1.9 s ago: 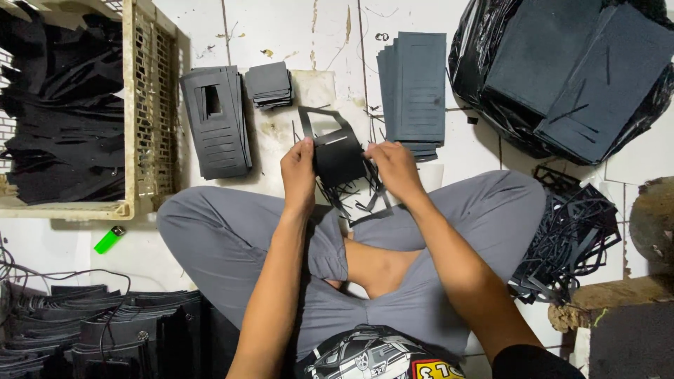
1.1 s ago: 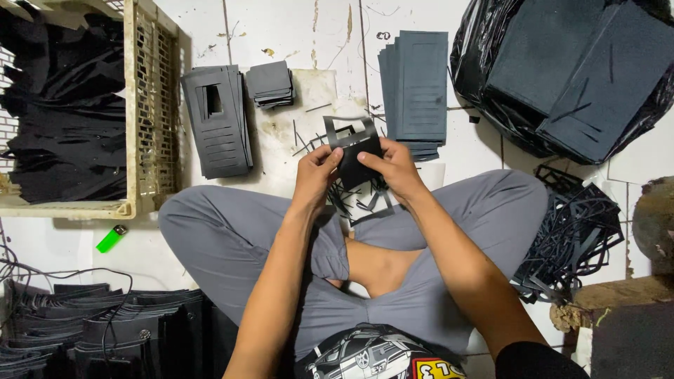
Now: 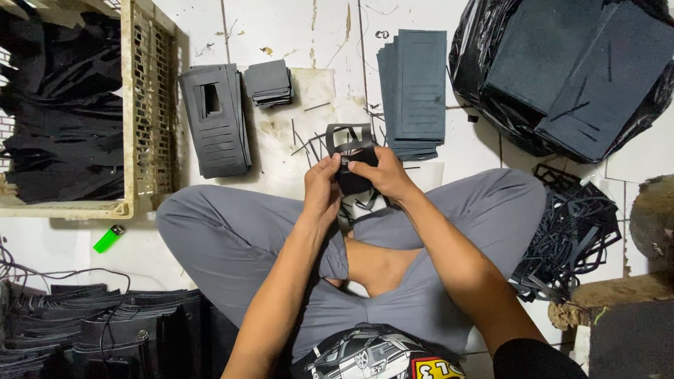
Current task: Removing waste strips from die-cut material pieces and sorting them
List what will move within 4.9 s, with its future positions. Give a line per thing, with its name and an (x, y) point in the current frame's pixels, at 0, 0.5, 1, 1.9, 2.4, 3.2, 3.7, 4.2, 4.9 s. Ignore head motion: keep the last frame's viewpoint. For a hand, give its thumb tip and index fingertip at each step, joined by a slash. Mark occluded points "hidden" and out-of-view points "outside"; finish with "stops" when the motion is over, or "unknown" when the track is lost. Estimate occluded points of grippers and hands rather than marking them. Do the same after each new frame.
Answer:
black slotted panel with window: (354, 160) (355, 160) (348, 156) (344, 152) (342, 156) (346, 153) (347, 159) (340, 152) (338, 151)
left hand: (337, 154)/(343, 158) (348, 155)/(349, 163) (349, 152)/(347, 159) (331, 148)/(335, 160) (317, 144)/(324, 150) (349, 154)/(340, 147) (343, 153)/(341, 149) (341, 151)/(337, 147) (335, 150)/(332, 146)
right hand: (352, 168)/(354, 166) (353, 169)/(354, 167) (350, 162)/(350, 161) (353, 158)/(367, 127) (379, 138)/(375, 140) (347, 164)/(352, 165) (347, 170)/(350, 171) (351, 170)/(349, 168) (348, 161)/(346, 155)

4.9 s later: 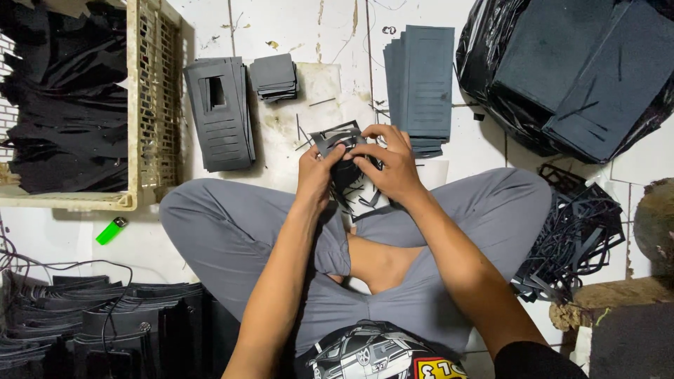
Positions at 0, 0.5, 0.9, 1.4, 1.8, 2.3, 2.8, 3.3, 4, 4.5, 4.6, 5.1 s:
left hand: (340, 146)/(337, 142) (342, 143)/(341, 138) (348, 156)/(345, 137) (351, 159)/(346, 136) (345, 157)/(340, 137) (339, 148)/(330, 135) (354, 150)/(350, 151) (342, 146)/(344, 152) (343, 143)/(344, 151) (331, 141)/(334, 145) (333, 138)/(336, 142) (356, 146)/(351, 150)
right hand: (353, 157)/(352, 151) (361, 149)/(363, 147) (360, 150)/(362, 151) (356, 155)/(360, 152) (385, 130)/(382, 130) (381, 134)/(372, 145) (360, 154)/(361, 154) (353, 160)/(355, 161) (352, 155)/(354, 152) (397, 127)/(396, 126) (386, 136)/(383, 140) (358, 153)/(360, 154)

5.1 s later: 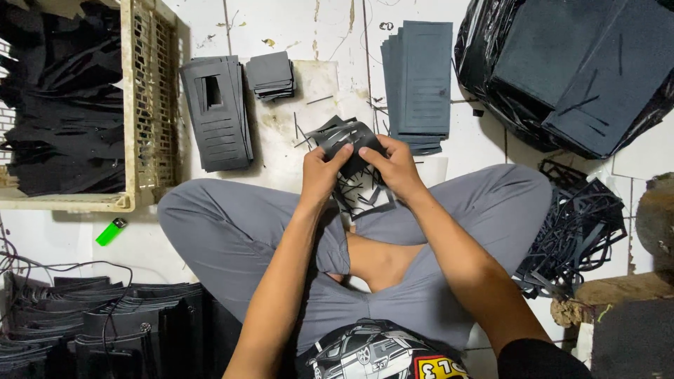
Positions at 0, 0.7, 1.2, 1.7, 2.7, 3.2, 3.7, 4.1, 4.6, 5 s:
black slotted panel with window: (351, 143) (345, 142) (341, 148) (356, 145) (342, 139) (340, 140) (342, 136) (339, 135) (347, 139) (340, 131)
left hand: (354, 144)/(349, 149) (340, 139)/(342, 147) (341, 140)/(342, 154) (357, 159)/(354, 162) (342, 147)/(345, 146) (349, 144)/(347, 147) (339, 143)/(341, 146) (339, 140)/(341, 148) (356, 156)/(349, 141) (340, 150)/(332, 133)
right hand: (357, 151)/(358, 152) (356, 149)/(365, 127) (356, 148)/(356, 148) (383, 129)/(382, 130) (348, 158)/(352, 167) (352, 161)/(352, 161) (357, 152)/(361, 141) (349, 154)/(349, 150) (369, 142)/(369, 141) (394, 125)/(392, 128)

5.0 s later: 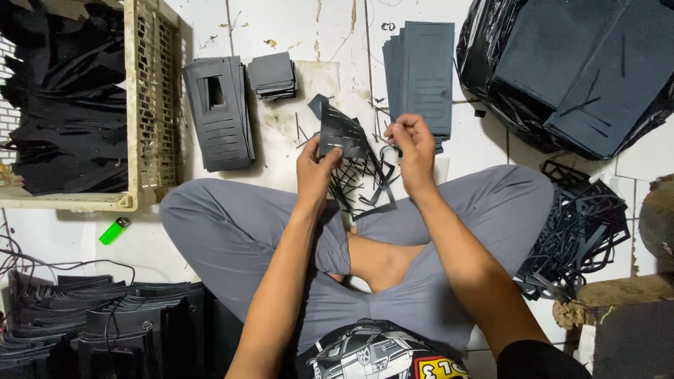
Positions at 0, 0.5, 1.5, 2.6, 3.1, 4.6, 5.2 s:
black slotted panel with window: (340, 133) (361, 155) (184, 109) (213, 110) stops
die-cut sheet, blue-gray on one side and black on the other: (429, 78) (429, 78) (429, 78) (429, 78) (429, 78) (427, 79) (386, 81)
left hand: (341, 151)/(332, 134) (340, 186)/(345, 156) (182, 163)/(153, 148) (188, 118)/(178, 102) (270, 115)/(269, 95) (406, 133)/(406, 113) (371, 98)/(370, 91)
right hand: (394, 127)/(392, 129) (396, 122)/(384, 112) (241, 94)/(242, 69) (240, 135)/(253, 111) (437, 118)/(436, 106) (453, 111)/(461, 98) (386, 132)/(384, 115)

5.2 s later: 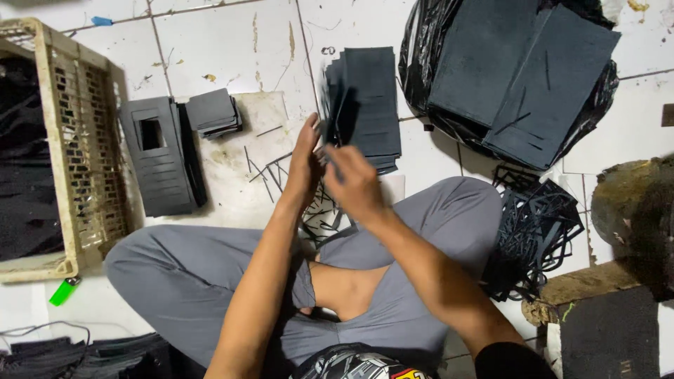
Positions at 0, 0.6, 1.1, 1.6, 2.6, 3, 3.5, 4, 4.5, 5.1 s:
black slotted panel with window: (333, 111) (335, 145) (365, 124) (366, 122) (325, 136) (266, 129) (293, 165) (290, 180) (294, 178) (266, 184)
die-cut sheet, blue-gray on one side and black on the other: (327, 108) (352, 116) (370, 122) (371, 120) (369, 118) (363, 122) (370, 118) stops
small dark square cutout: hidden hidden hidden hidden hidden hidden hidden (302, 162) (342, 127) (236, 131)
left hand: (310, 131)/(313, 119) (327, 149)/(328, 146) (359, 134)/(343, 113) (347, 142)/(344, 125) (324, 153)/(322, 154) (264, 143)/(263, 149) (277, 177)/(284, 171) (284, 170)/(297, 171) (273, 169)/(287, 172) (242, 179)/(262, 176)
right hand: (331, 163)/(324, 147) (359, 141)/(360, 134) (391, 132)/(402, 114) (389, 134)/(392, 120) (354, 143)/(351, 142) (352, 149)/(362, 166) (311, 171)/(310, 144) (289, 182)/(290, 156) (355, 138)/(350, 128) (236, 134)/(231, 123)

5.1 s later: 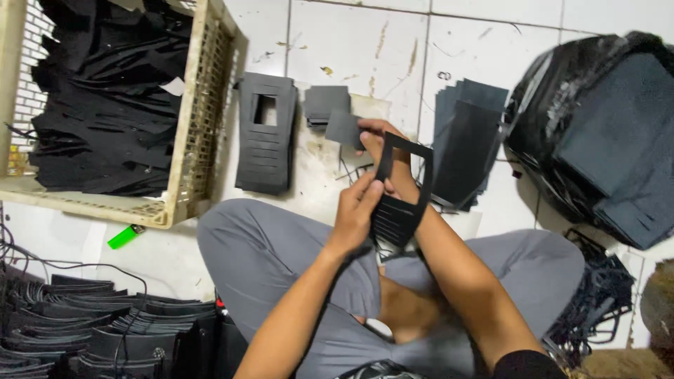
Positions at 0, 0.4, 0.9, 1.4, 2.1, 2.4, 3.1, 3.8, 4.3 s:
black slotted panel with window: (401, 195) (388, 172) (424, 194) (402, 182) (416, 185) (414, 182) (409, 190) (409, 192) (405, 179)
small dark square cutout: (345, 130) (330, 102) stops
left hand: (381, 184)/(394, 186) (365, 164)/(380, 168) (399, 184)/(407, 190) (377, 170)/(388, 178) (409, 182)/(406, 171) (406, 183)/(404, 170) (408, 190)/(405, 193) (414, 197)/(409, 198) (406, 190)/(396, 185)
right hand: (362, 136)/(359, 124) (376, 108)/(379, 91) (438, 195)/(439, 181) (423, 211)/(426, 182) (432, 194)/(431, 181) (430, 197)/(432, 173) (415, 200)/(421, 174) (415, 206)/(416, 178) (410, 199)/(410, 191)

